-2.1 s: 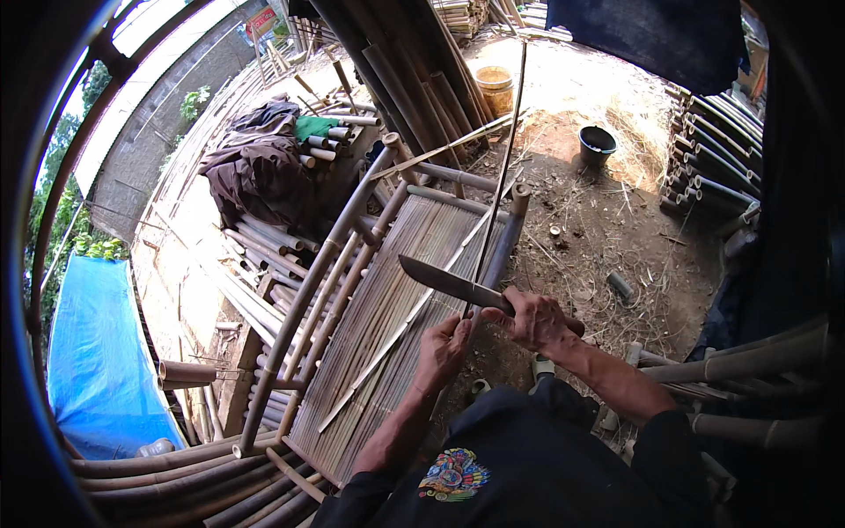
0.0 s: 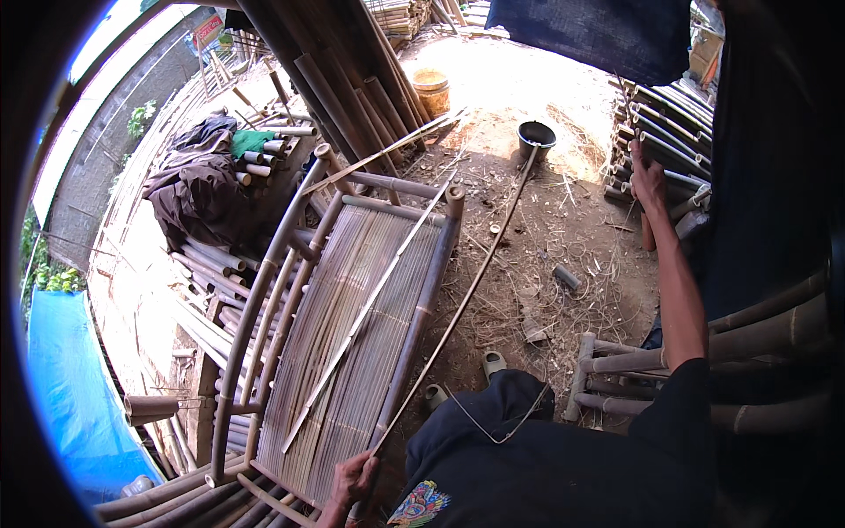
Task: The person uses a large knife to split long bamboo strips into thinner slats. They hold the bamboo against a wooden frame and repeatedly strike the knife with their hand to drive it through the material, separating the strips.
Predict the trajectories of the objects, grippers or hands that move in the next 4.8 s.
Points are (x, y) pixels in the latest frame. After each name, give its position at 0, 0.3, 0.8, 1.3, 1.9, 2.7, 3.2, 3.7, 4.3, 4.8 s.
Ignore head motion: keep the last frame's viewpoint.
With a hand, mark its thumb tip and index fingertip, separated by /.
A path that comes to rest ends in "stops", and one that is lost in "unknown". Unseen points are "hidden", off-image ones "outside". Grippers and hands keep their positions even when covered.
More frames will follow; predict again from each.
large knife with wooden handle: (640, 178) (445, 291) (453, 242) (488, 222) (612, 183) (431, 300) (466, 255) (559, 169) (659, 148) (454, 290)
long bamboo strip with dark skin: (471, 288) (448, 228) (449, 238) (469, 250) (491, 273) (442, 236) (458, 251) (490, 286) (483, 298) (486, 214)
left hand: (374, 457)/(376, 446) (414, 331)/(424, 321) (413, 355)/(415, 339) (417, 390)/(416, 370) (387, 466)/(393, 452) (404, 349)/(421, 331) (410, 391)/(424, 369) (369, 465)/(388, 448) (366, 468)/(387, 457) (437, 336)/(445, 325)
right hand: (629, 146)/(630, 174) (454, 312)/(480, 298) (459, 270)/(481, 274) (493, 242)/(509, 260) (603, 160)/(610, 189) (439, 324)/(471, 305) (474, 276)/(501, 263) (567, 187)/(585, 191) (653, 143)/(656, 168) (461, 312)/(493, 289)

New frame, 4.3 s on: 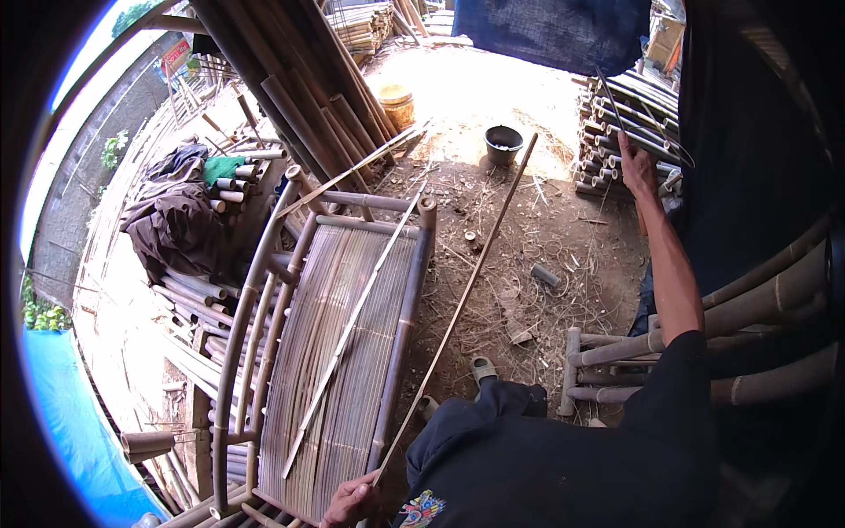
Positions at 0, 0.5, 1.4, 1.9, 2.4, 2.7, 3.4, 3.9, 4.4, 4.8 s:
large knife with wooden handle: (625, 139) (432, 298) (549, 159) (515, 240) (469, 251) (492, 225) (413, 299) (465, 204) (506, 160) (401, 307)
long bamboo strip with dark skin: (462, 304) (457, 220) (481, 279) (351, 233) (319, 314) (427, 293) (407, 249) (435, 269) (418, 270) (402, 259)
left hand: (366, 483)/(386, 470) (420, 345)/(428, 333) (381, 464)/(388, 453) (348, 326)/(344, 309) (381, 278)/(388, 268) (409, 367)/(382, 330) (399, 340)/(397, 331) (399, 420)/(399, 406) (388, 414)/(387, 392) (387, 346)/(392, 329)
right hand: (618, 134)/(623, 159) (442, 319)/(471, 293) (561, 169)/(578, 180) (502, 239)/(503, 254) (448, 242)/(438, 258) (466, 226)/(470, 238) (420, 315)/(448, 301) (478, 221)/(497, 224) (511, 186)/(523, 203) (412, 327)/(439, 310)

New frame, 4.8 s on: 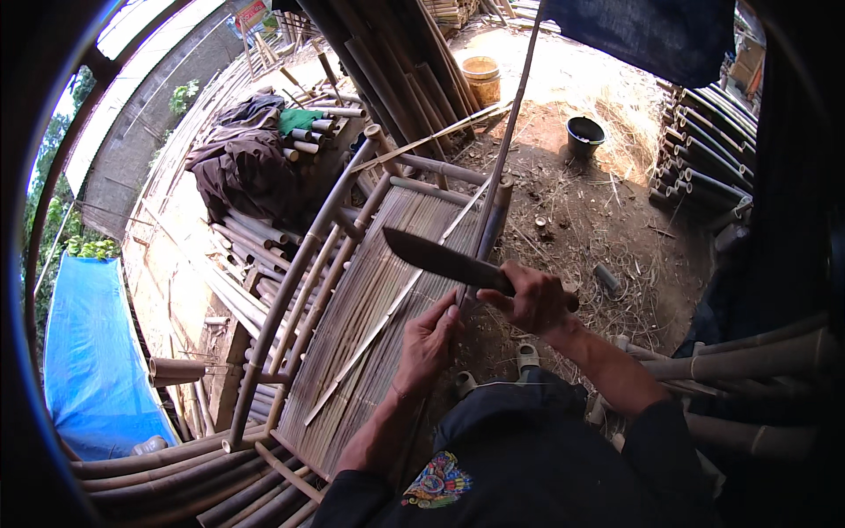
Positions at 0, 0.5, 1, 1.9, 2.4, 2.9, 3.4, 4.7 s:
large knife with wooden handle: (473, 272) (542, 181) (503, 227) (593, 168) (482, 321) (563, 236) (632, 197) (540, 244)
long bamboo strip with dark skin: (483, 224) (502, 238) (467, 224) (531, 278) (506, 245) (531, 269) (569, 280) (520, 259)
left hand: (452, 308)/(459, 292) (439, 371)/(449, 355) (427, 346)/(439, 321) (427, 423)/(448, 406) (459, 358)/(471, 340) (431, 433)/(447, 416) (430, 451)/(438, 437) (443, 388)/(447, 390)
right hand: (481, 293)/(509, 283) (548, 204)/(563, 216) (513, 261)/(540, 248) (599, 197)/(612, 211) (491, 342)/(523, 316) (566, 256)/(585, 260) (612, 188)/(606, 205) (550, 266)/(571, 261)

